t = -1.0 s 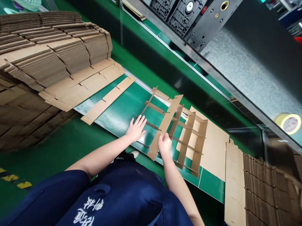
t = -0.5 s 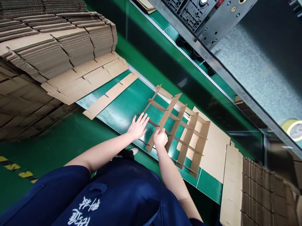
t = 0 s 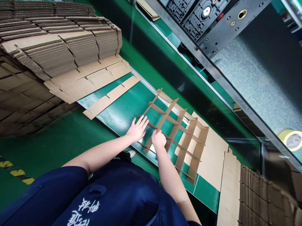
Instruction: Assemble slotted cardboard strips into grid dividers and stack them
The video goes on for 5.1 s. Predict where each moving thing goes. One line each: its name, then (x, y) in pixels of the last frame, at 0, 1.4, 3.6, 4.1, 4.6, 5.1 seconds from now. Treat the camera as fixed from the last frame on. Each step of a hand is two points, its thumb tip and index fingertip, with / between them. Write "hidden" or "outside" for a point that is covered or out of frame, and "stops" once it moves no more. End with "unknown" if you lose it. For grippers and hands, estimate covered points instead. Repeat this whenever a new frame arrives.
cardboard grid divider: (176, 134) (173, 131) (140, 133) (140, 131) (138, 129) (138, 129)
short slotted cardboard strip: (161, 124) (159, 128) (121, 127) stops
left hand: (145, 132)/(149, 120) (145, 132)/(150, 121) (95, 128)/(101, 121) (96, 127)/(101, 119) (97, 125)/(99, 117) (98, 126)/(99, 123)
right hand: (157, 130)/(157, 134) (166, 109)/(173, 104) (177, 143)/(174, 142) (186, 124)/(191, 119) (182, 129)/(181, 124) (180, 134)/(183, 125)

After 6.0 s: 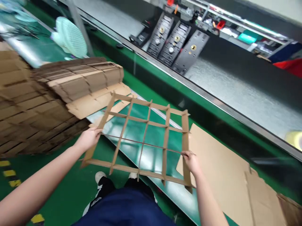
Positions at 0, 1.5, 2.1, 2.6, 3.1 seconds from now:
cardboard grid divider: (143, 139) outside outside outside outside
short slotted cardboard strip: (121, 136) outside outside outside outside
left hand: (101, 134)/(104, 130) outside outside outside outside
right hand: (186, 156)/(182, 155) (12, 57)/(13, 60) (19, 64)/(19, 65) (3, 64)/(9, 56) (27, 85)/(32, 79)

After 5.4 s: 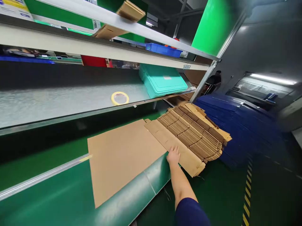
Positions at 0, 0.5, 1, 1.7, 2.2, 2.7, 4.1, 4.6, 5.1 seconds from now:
long slotted cardboard strip: (171, 149) (168, 147) (138, 148) (46, 183) (42, 179) (47, 173) (50, 165) stops
long slotted cardboard strip: hidden hidden hidden hidden hidden hidden (138, 145) (44, 175) outside
right hand: (171, 156)/(173, 145) (171, 153)/(172, 143) (145, 156)/(146, 149) (62, 178)/(73, 179) (58, 172)/(70, 175) (65, 167)/(75, 167) (149, 148)/(152, 145) (109, 162)/(111, 159) (65, 186)/(60, 183)

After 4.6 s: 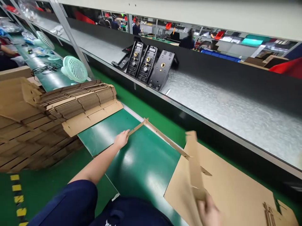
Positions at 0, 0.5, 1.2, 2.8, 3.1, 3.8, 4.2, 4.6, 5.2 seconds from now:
short slotted cardboard strip: (134, 130) (132, 129) (130, 132) (129, 137) (124, 138) (122, 139) (121, 138) (117, 141) (120, 140)
long slotted cardboard strip: (196, 182) (161, 160) (166, 159) (169, 161) stops
long slotted cardboard strip: hidden hidden hidden hidden (173, 179) (154, 179) (154, 183) (151, 178) (151, 178)
left hand: (127, 137)/(130, 130) (130, 133)/(131, 127) (129, 136)/(134, 126) (111, 150)/(110, 146) (111, 148)/(113, 144) (110, 149)/(118, 137) (112, 149)/(117, 138) (99, 159)/(100, 149) (98, 157)/(100, 153)
right hand: (202, 198)/(202, 193) (166, 164)/(164, 156) (167, 162)/(165, 153) unknown

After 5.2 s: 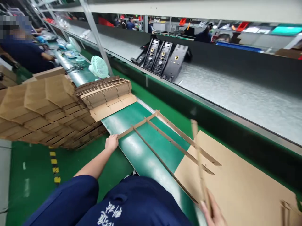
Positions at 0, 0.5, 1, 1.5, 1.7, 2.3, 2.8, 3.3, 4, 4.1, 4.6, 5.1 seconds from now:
short slotted cardboard strip: (134, 127) (134, 127) (132, 127) (133, 128) (132, 127) (137, 124) (137, 123) (137, 121) (135, 125) stops
long slotted cardboard strip: (188, 139) (188, 139) (188, 139) (188, 139) (188, 139) (174, 149) (176, 147) (178, 145) (175, 134) (172, 135) (177, 132) (175, 129)
long slotted cardboard strip: (179, 148) (179, 148) (179, 148) (179, 148) (179, 148) (166, 154) (169, 152) (173, 150) (168, 140) stops
long slotted cardboard strip: (165, 166) (165, 166) (165, 166) (165, 166) (165, 166) (161, 161) (163, 157) (166, 154) (161, 153) stops
long slotted cardboard strip: hidden (151, 162) (152, 167) (151, 171) (150, 171) (150, 162) (151, 159) (153, 156) (147, 163) (146, 165) stops
left hand: (117, 138)/(118, 136) (114, 138)/(114, 131) (114, 138)/(117, 129) (113, 142)/(118, 133) (114, 142)/(117, 133) (149, 160)/(150, 159) (134, 147)/(134, 142) (133, 137)/(133, 132) (135, 145)/(135, 143) (134, 146)/(134, 144) (134, 146)/(134, 146) (140, 154)/(139, 154)

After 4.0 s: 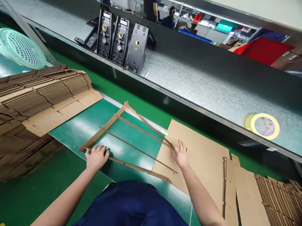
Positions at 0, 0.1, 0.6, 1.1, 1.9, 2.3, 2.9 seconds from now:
long slotted cardboard strip: (145, 132) (145, 132) (145, 132) (145, 132) (147, 137) (140, 137) (140, 137)
long slotted cardboard strip: (139, 151) (139, 151) (139, 151) (138, 151) (138, 156) (134, 154) (132, 153)
long slotted cardboard strip: (126, 164) (126, 167) (124, 169) (125, 167) (122, 170) stops
left hand: (108, 151)/(108, 149) (107, 152)/(107, 150) (106, 153)/(107, 152) (115, 160)/(115, 160) (100, 157)/(101, 154) (79, 142)/(81, 141) (163, 179)/(166, 175)
right hand: (175, 150)/(173, 145) (171, 151)/(169, 148) (177, 144)/(178, 142) (171, 167)/(171, 164) (178, 165)/(179, 161) (172, 184)/(173, 181) (174, 182)/(172, 180)

